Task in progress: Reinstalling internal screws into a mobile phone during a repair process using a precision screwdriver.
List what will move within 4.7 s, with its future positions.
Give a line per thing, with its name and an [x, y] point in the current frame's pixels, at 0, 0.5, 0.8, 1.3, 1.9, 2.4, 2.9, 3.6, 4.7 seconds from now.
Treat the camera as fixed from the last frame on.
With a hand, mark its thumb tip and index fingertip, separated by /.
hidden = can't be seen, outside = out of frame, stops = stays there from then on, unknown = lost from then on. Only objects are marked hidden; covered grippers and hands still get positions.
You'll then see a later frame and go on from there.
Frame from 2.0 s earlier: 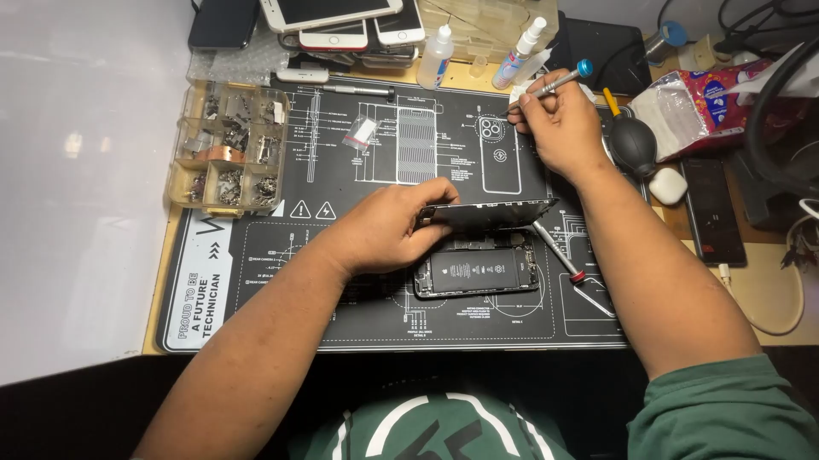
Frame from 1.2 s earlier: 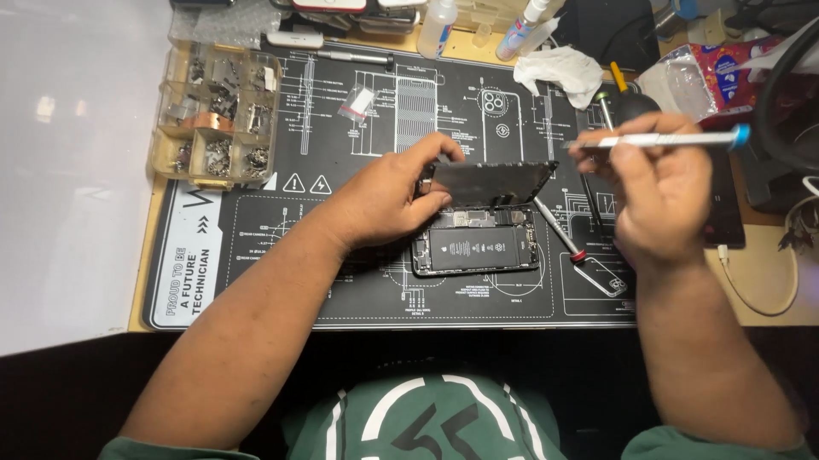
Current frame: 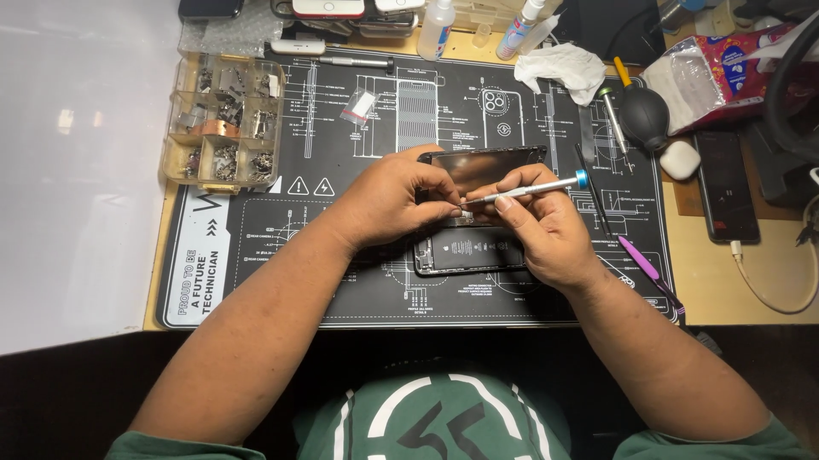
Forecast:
silver precision screwdriver with blue cap: [527, 190] [524, 191] [526, 191] [525, 191] [537, 190] [530, 210] [525, 207] [528, 213] [520, 221]
right hand: [500, 200]/[501, 185] [496, 201]/[496, 188] [496, 201]/[496, 188] [497, 202]/[497, 188] [508, 199]/[508, 184] [499, 220]/[501, 212] [495, 216]/[499, 210] [500, 217]/[504, 211] [490, 221]/[493, 217]

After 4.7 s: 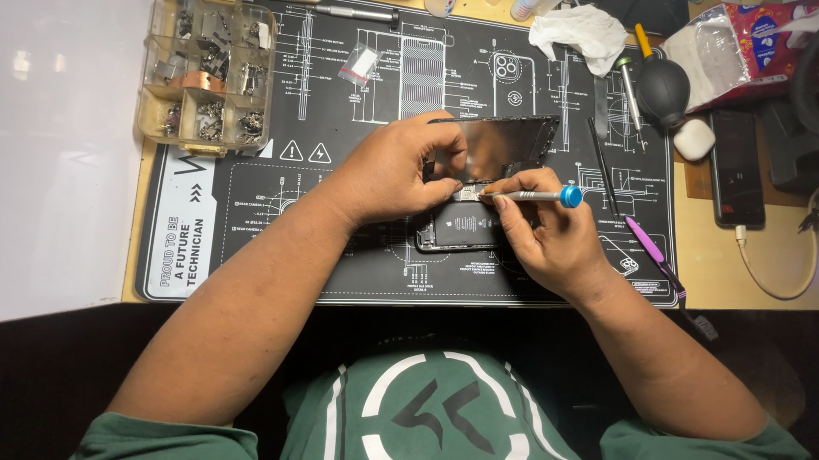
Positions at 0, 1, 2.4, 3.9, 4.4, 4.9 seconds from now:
silver precision screwdriver with blue cap: [532, 197] [531, 192] [516, 167] [513, 228] [510, 225] [671, 46]
opened phone with hinged screen: [479, 192] [478, 192] [479, 193] [479, 192] [478, 192] [486, 211]
left hand: [455, 185]/[455, 173] [450, 176]/[456, 172] [446, 167]/[485, 122] [443, 167]/[481, 122] [442, 169]/[481, 123] [428, 189]/[461, 171]
right hand: [501, 196]/[504, 192] [501, 194]/[506, 189] [511, 179]/[536, 144] [506, 202]/[505, 198] [509, 200]/[507, 198] [693, 22]/[653, 35]

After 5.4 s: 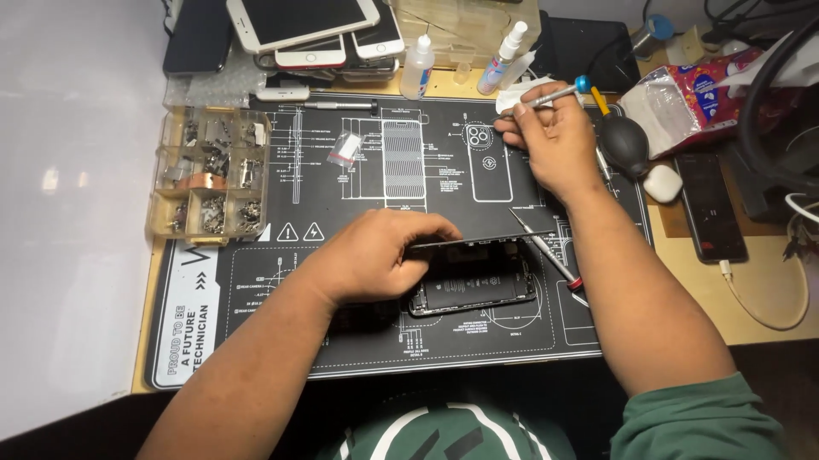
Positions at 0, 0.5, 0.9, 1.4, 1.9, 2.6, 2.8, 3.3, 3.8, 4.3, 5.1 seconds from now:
silver precision screwdriver with blue cap: [545, 98] [536, 102] [622, 122] [560, 235] [547, 234] [546, 238] [544, 239] [522, 233] [509, 222] [513, 225] [506, 228]
opened phone with hinged screen: [475, 275] [473, 270] [474, 261] [472, 253] stops
left hand: [412, 265]/[455, 241] [411, 258]/[454, 237] [418, 245]/[448, 223] [418, 234]/[433, 200] stops
right hand: [518, 106]/[524, 100] [510, 109]/[515, 103] [583, 126]/[592, 115] [532, 237]/[533, 228] [522, 236]/[522, 229] [521, 241]/[521, 232] [517, 243]/[517, 233] [500, 245]/[503, 241] [485, 234]/[503, 207] [502, 225]/[524, 192] [508, 232]/[514, 197]

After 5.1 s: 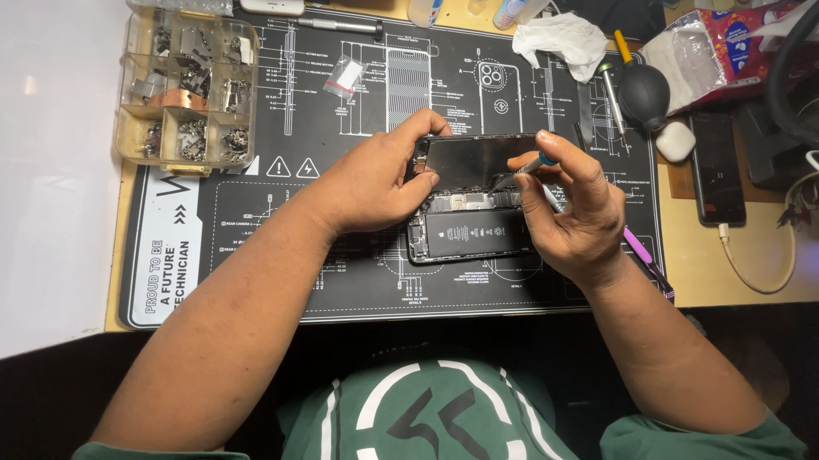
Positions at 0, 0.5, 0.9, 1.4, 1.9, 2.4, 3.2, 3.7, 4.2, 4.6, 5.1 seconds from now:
silver precision screwdriver with blue cap: [525, 170] [521, 169] [515, 170] [522, 166] [520, 166] [626, 32] [556, 30] [596, 40] [574, 234] [557, 231] [555, 234]
opened phone with hinged screen: [475, 199] [475, 199] [474, 201] [474, 201] [476, 201] [480, 213] [481, 217] [480, 207] stops
left hand: [424, 177]/[445, 145] [424, 177]/[445, 145] [424, 180]/[445, 145] [422, 178]/[444, 143] [424, 180]/[445, 148] [418, 198]/[451, 174] [419, 202]/[448, 185] [424, 187]/[446, 169] [422, 180]/[444, 156] stops
right hand: [524, 175]/[539, 134] [520, 172]/[528, 135] [506, 170]/[516, 140] [522, 164]/[540, 127] [512, 174]/[529, 130] [588, 38]/[603, 26] [530, 40]/[527, 36] [571, 44]/[564, 37] [535, 225]/[541, 219] [529, 222]/[533, 217] [527, 222]/[530, 218]

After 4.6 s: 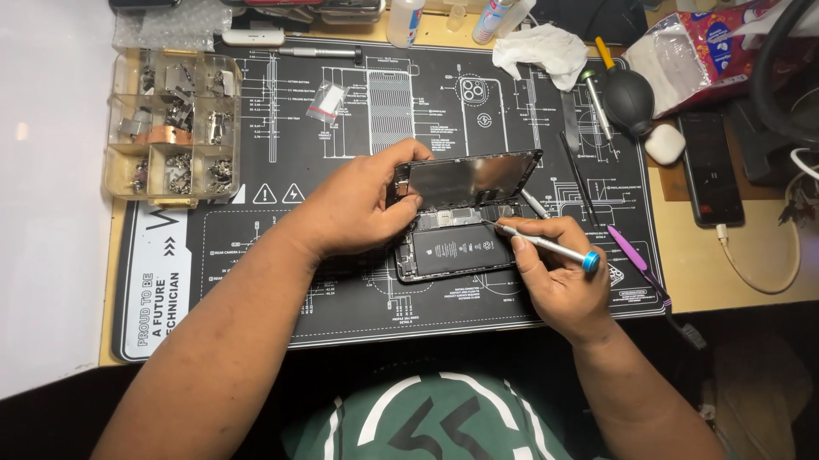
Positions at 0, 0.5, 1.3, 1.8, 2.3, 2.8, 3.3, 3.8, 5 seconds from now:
silver precision screwdriver with blue cap: [544, 244] [542, 247] [537, 228] [521, 194] [514, 207] [519, 216] [635, 110] [519, 100] [525, 110]
opened phone with hinged screen: [462, 218] [462, 218] [460, 219] [460, 220] [459, 234] [460, 238] [463, 245] [456, 243] [457, 242]
left hand: [407, 201]/[427, 175] [408, 200]/[428, 176] [405, 201]/[428, 175] [405, 201]/[428, 175] [408, 216]/[434, 198] [408, 221]/[435, 205] [421, 234]/[434, 216] [403, 231]/[432, 215] [405, 226]/[430, 212]
right hand: [515, 236]/[520, 230] [514, 236]/[516, 232] [511, 231]/[508, 224] [498, 212]/[562, 154] [519, 207]/[520, 175] [526, 219]/[535, 187] [621, 106]/[620, 100] [485, 117]/[489, 104] [492, 128]/[492, 116]

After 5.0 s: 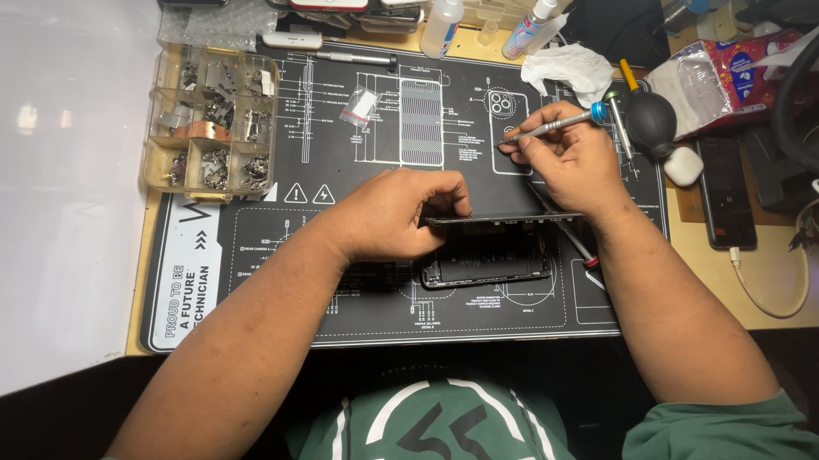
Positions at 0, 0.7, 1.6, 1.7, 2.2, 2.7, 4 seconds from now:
silver precision screwdriver with blue cap: [555, 125] [556, 127] [561, 226] [560, 224] [549, 226] [526, 214] [522, 217]
opened phone with hinged screen: [488, 250] [490, 251] [488, 229] stops
left hand: [437, 232]/[463, 220] [439, 231]/[463, 219] [436, 212]/[460, 186] stops
right hand: [521, 141]/[522, 129] [522, 144]/[521, 131] [524, 233]/[524, 225] [524, 233]/[522, 224] [519, 238]/[516, 229] [505, 228]/[538, 185] [527, 211]/[529, 189]

